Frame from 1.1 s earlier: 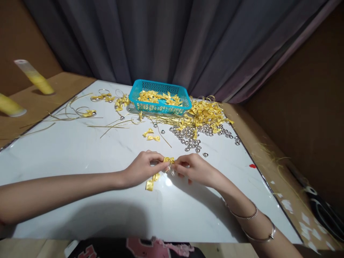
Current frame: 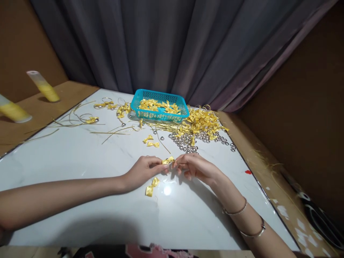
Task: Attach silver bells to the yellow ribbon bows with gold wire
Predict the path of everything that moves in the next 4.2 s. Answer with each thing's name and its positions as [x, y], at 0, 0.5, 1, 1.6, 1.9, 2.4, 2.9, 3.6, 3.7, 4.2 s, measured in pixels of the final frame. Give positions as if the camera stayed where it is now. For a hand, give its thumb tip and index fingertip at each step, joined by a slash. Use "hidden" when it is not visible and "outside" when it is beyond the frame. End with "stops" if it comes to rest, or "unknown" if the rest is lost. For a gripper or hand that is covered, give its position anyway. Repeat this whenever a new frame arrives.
yellow ribbon bow with silver bell and gold wire: [168, 161] [170, 163] [171, 163] [169, 163] [170, 160] [169, 156] [170, 154] [169, 155] [169, 154] [172, 153]
left hand: [168, 166]/[167, 174] [168, 164]/[169, 173] [172, 160]/[167, 171] [169, 158]/[165, 168] [170, 157]/[170, 166] stops
right hand: [179, 163]/[175, 167] [173, 168]/[172, 161] [172, 166]/[172, 170] [183, 162]/[174, 161] [179, 155]/[174, 148] [174, 157]/[173, 158] [170, 163]/[167, 163] [169, 163]/[167, 166] [170, 162]/[167, 164] [173, 161]/[168, 161]

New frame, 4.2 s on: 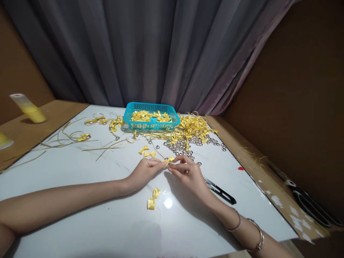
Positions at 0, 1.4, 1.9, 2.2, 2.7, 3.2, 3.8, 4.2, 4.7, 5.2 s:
yellow ribbon bow with silver bell and gold wire: [169, 161] [168, 163] [167, 164] [167, 164] [166, 164] [167, 166] stops
left hand: [167, 162]/[169, 172] [168, 167]/[165, 178] [168, 167]/[166, 177] [167, 167]/[164, 177] [167, 168]/[163, 178] [167, 168]/[161, 181] stops
right hand: [171, 169]/[166, 169] [170, 171]/[166, 176] [171, 169]/[173, 169] [170, 168]/[173, 168] [170, 171]/[172, 165] [174, 169]/[172, 172] [174, 169]/[166, 171] [174, 168]/[167, 172] [175, 168]/[172, 170] [174, 172]/[169, 174]

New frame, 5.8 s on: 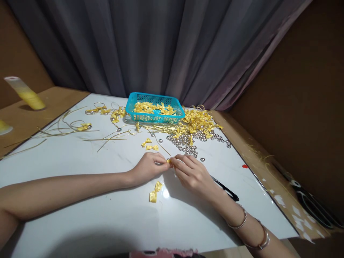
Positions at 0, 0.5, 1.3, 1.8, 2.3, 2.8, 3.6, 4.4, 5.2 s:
yellow ribbon bow with silver bell and gold wire: [169, 161] [169, 160] [170, 159] [179, 176] [180, 183] stops
black thread snips: [225, 188] [225, 188] [225, 188] [225, 188] [224, 185] [233, 187] [211, 188] [208, 182] [206, 180]
left hand: [170, 164]/[163, 173] [171, 163]/[167, 172] [170, 160]/[167, 169] [195, 177]/[195, 171] [195, 176]/[192, 179] [195, 177]/[197, 178] [195, 178]/[196, 176] [197, 180]/[196, 176] [197, 180]/[195, 175]
right hand: [177, 168]/[173, 173] [177, 167]/[175, 171] [185, 160]/[182, 161] [191, 167]/[189, 164] [215, 184]/[213, 177] [233, 184]/[225, 190] [209, 189]/[205, 177] [206, 186]/[202, 174] [207, 186]/[201, 174]

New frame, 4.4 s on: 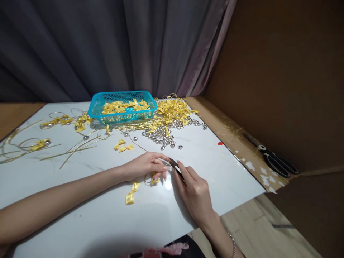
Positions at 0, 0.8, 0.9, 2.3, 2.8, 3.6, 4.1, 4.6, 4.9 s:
yellow ribbon bow with silver bell and gold wire: [155, 178] [154, 179] [154, 179] [154, 179] [152, 179] [152, 179] [147, 169] stops
black thread snips: [177, 169] [175, 167] [175, 167] [174, 167] [174, 167] [174, 167] [190, 163] [195, 160] [195, 160]
left hand: [171, 169]/[172, 165] [171, 169]/[171, 164] [170, 169]/[172, 164] [170, 170]/[173, 164] [169, 171]/[174, 163] [169, 170]/[174, 162] [162, 160]/[170, 154] [161, 158]/[169, 155] [161, 160]/[168, 157]
right hand: [179, 172]/[176, 161] [179, 172]/[175, 162] [179, 172]/[175, 162] [179, 173]/[174, 162] [178, 173]/[174, 162] [178, 173]/[174, 163] [189, 165]/[189, 159] [167, 178]/[165, 162] [174, 187]/[168, 168]

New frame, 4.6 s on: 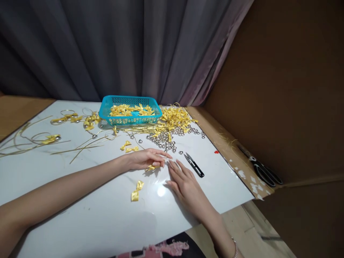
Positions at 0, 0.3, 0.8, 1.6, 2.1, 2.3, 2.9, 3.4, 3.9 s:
right hand: [169, 180]/[167, 165] [175, 188]/[170, 171] [170, 207]/[166, 179] [210, 229]/[201, 224] [241, 151]/[246, 157] [240, 142]/[246, 147] [233, 147]/[235, 145] stops

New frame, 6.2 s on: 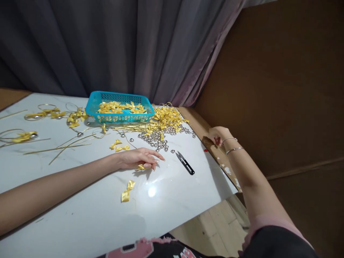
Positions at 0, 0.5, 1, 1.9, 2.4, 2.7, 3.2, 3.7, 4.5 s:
yellow ribbon bow with silver bell and gold wire: [141, 167] [141, 168] [141, 168] [143, 169] [142, 170] [141, 169] [142, 169] [142, 167] [157, 168]
left hand: [157, 163]/[163, 161] [156, 163]/[163, 161] [157, 164]/[164, 162] [159, 162]/[164, 156] [158, 162]/[165, 157] [156, 162]/[163, 154] [157, 162]/[165, 153] [157, 160]/[164, 153] [148, 158]/[153, 158]

